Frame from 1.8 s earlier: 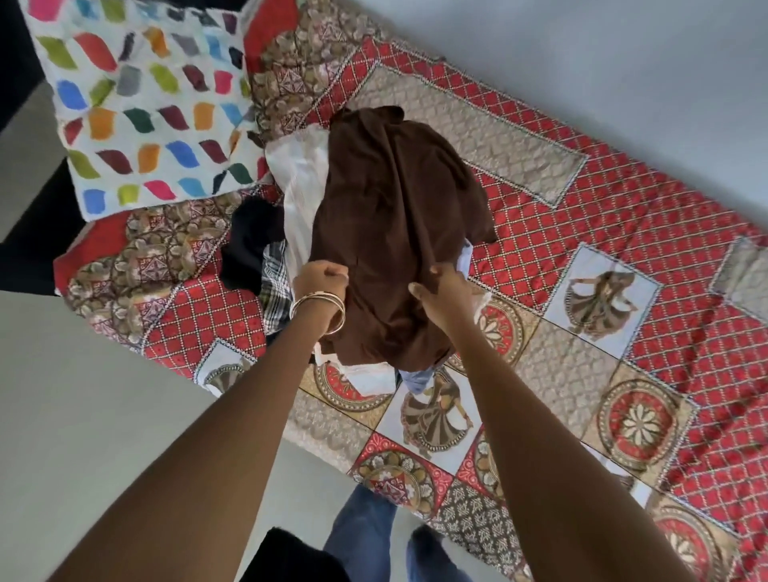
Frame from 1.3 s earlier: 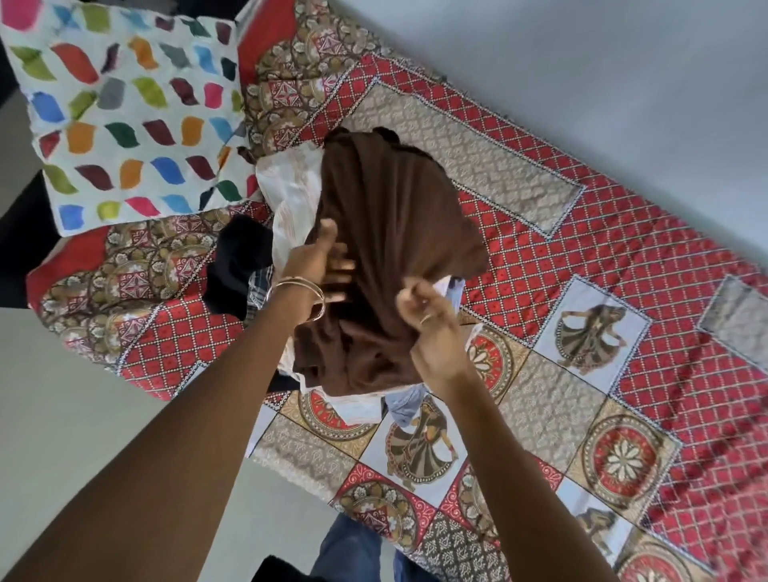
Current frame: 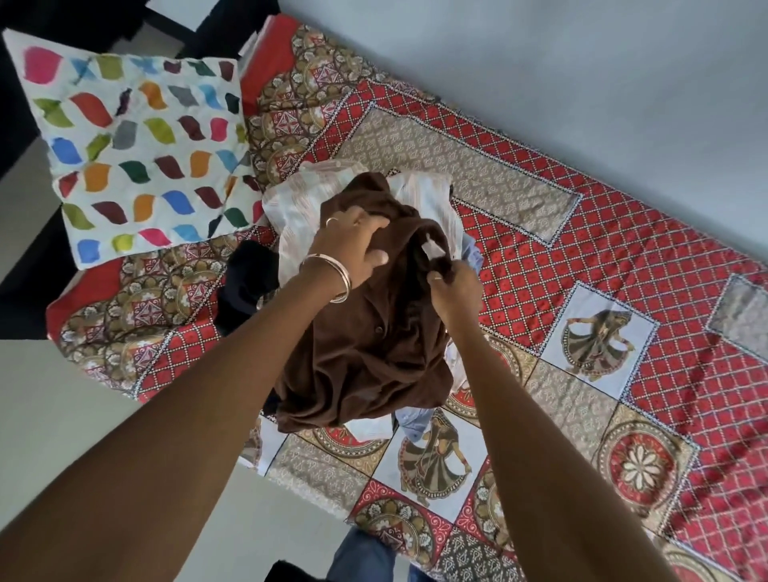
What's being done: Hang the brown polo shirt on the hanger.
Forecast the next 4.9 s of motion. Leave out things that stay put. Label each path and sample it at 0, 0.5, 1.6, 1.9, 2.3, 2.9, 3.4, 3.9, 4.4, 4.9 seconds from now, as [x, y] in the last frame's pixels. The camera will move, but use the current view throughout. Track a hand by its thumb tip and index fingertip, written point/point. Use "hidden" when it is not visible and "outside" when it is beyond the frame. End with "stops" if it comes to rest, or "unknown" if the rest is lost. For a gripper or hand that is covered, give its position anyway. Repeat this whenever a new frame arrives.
brown polo shirt: [372, 318] [451, 326] hidden hidden hidden outside [600, 457] [607, 478] [602, 529] [602, 523]
left hand: [380, 253]/[381, 218] [457, 207]/[438, 205] unknown
right hand: [434, 273]/[442, 271] [567, 258]/[589, 213] unknown

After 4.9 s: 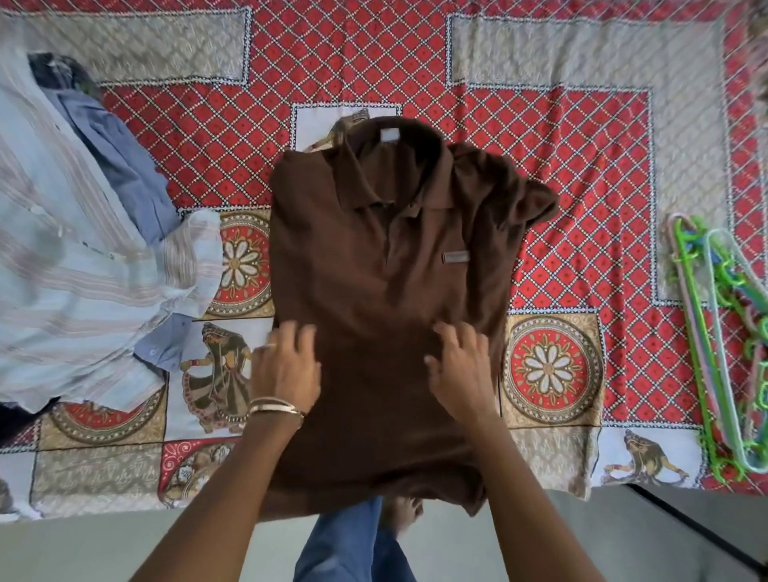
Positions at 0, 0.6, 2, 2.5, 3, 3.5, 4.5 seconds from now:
brown polo shirt: [384, 318] [383, 309] [430, 301] [430, 301] [390, 306] [390, 301] [391, 273]
pale mint plastic hanger: [738, 346] [738, 346] [679, 241] [440, 225] [424, 59] [377, 126] [399, 140]
left hand: [310, 370]/[305, 334] [387, 289]/[388, 282] [767, 218]/[732, 198] [452, 182]/[454, 161] [351, 143]/[331, 149] [311, 137]/[306, 139] [356, 80]/[357, 76]
right hand: [430, 360]/[438, 328] [475, 309]/[469, 299] [687, 276]/[704, 250] [470, 197]/[468, 173] [451, 57]/[466, 45] [407, 96]/[411, 86] [402, 124]/[407, 128]

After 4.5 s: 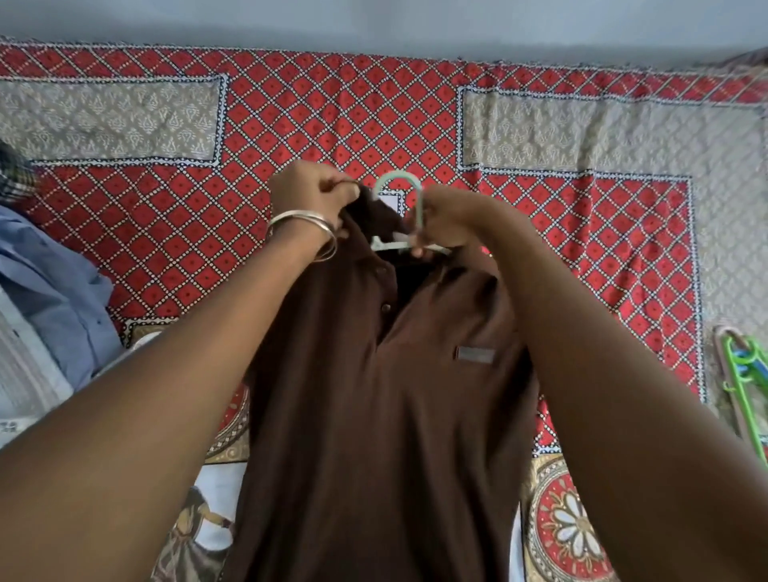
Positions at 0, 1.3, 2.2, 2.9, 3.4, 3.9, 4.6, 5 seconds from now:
brown polo shirt: [394, 414] [386, 484] [382, 483] [385, 484] [384, 487] [384, 480] [384, 472] [387, 478]
pale mint plastic hanger: [406, 246] [394, 315] stops
left hand: [355, 190]/[356, 186] [267, 520]/[221, 491] [368, 403]/[363, 399] [374, 404]/[368, 404] [377, 398]/[375, 421] [367, 377]/[367, 350] [389, 342]/[386, 345] [392, 343]/[379, 335]
right hand: [411, 241]/[418, 251] [518, 559]/[552, 557] [387, 420]/[387, 414] [394, 411]/[388, 418] [385, 419]/[388, 424] [409, 392]/[416, 364] [400, 374]/[389, 364] [393, 368]/[390, 355]

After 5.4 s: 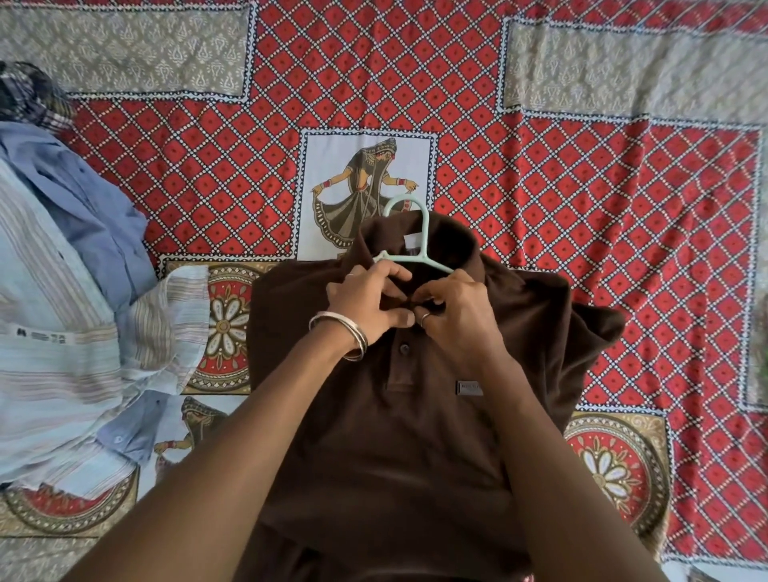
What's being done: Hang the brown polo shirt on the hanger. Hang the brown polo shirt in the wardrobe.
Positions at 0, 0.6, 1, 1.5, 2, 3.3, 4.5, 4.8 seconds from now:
brown polo shirt: [402, 420] [403, 419] [405, 419] [399, 408] [397, 395] hidden hidden hidden
pale mint plastic hanger: [418, 259] [418, 259] [416, 262] [444, 227] [460, 209] hidden hidden hidden
left hand: [412, 310]/[407, 275] [414, 319]/[405, 282] [379, 294]/[381, 261] [309, 289]/[296, 270] [331, 242]/[311, 175] unknown
right hand: [416, 305]/[412, 293] [415, 295]/[415, 292] [443, 268]/[432, 247] [445, 226]/[463, 213] [476, 223]/[489, 209] unknown

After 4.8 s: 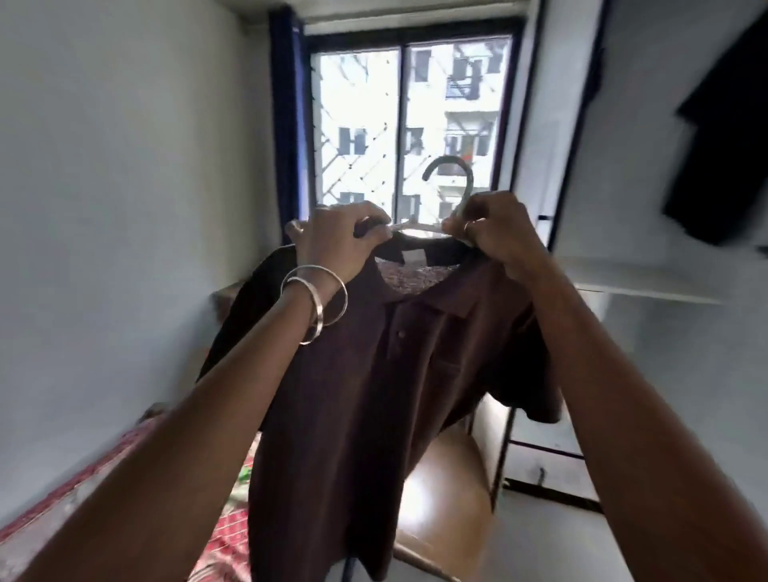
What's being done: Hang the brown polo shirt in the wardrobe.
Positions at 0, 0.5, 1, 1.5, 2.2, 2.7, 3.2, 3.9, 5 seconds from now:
brown polo shirt: [366, 396] [740, 396] outside [749, 216] [733, 105] [718, 80] [713, 92] [749, 121] hidden
pale mint plastic hanger: [430, 227] outside outside outside outside outside outside outside hidden
left hand: [398, 225]/[389, 218] [698, 218]/[703, 220] [765, 183]/[767, 184] [742, 121]/[738, 112] [709, 47]/[706, 34] [704, 28]/[705, 11] [696, 39]/[697, 23] [716, 106]/[719, 91] [465, 326]/[459, 319]
right hand: [446, 227]/[454, 229] outside outside outside outside outside outside [765, 81]/outside [495, 284]/[488, 281]

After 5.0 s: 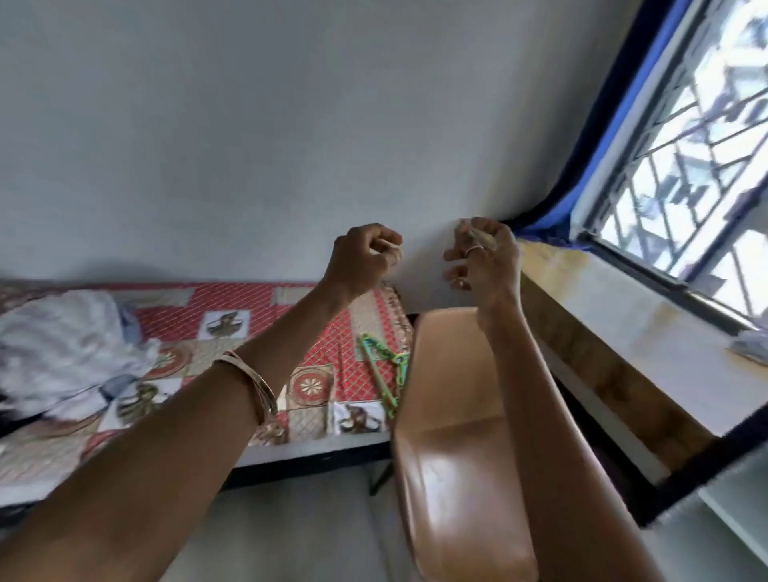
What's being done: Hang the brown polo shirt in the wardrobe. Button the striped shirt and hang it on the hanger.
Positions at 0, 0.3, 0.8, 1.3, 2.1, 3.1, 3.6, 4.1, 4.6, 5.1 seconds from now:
white striped shirt: [66, 348] [66, 348] [66, 348] [66, 348] [18, 347] [21, 344] [20, 333] [52, 280] [90, 240] [144, 201]
left hand: [396, 253]/[402, 247] [245, 281]/[247, 278] [126, 294]/[127, 292] [31, 339]/[32, 342] [8, 337]/outside [2, 331]/outside [22, 280]/[28, 277] [43, 209]/[48, 207] [76, 127]/[86, 125] [82, 88]/[79, 89]
right hand: [463, 226]/[471, 226] [289, 248]/[301, 247] [170, 276]/[173, 273] [99, 333]/[91, 331] [25, 369]/[4, 376] outside [49, 287]/[39, 271] [99, 216]/[85, 210] [113, 174]/[129, 156] [178, 115]/[176, 112]

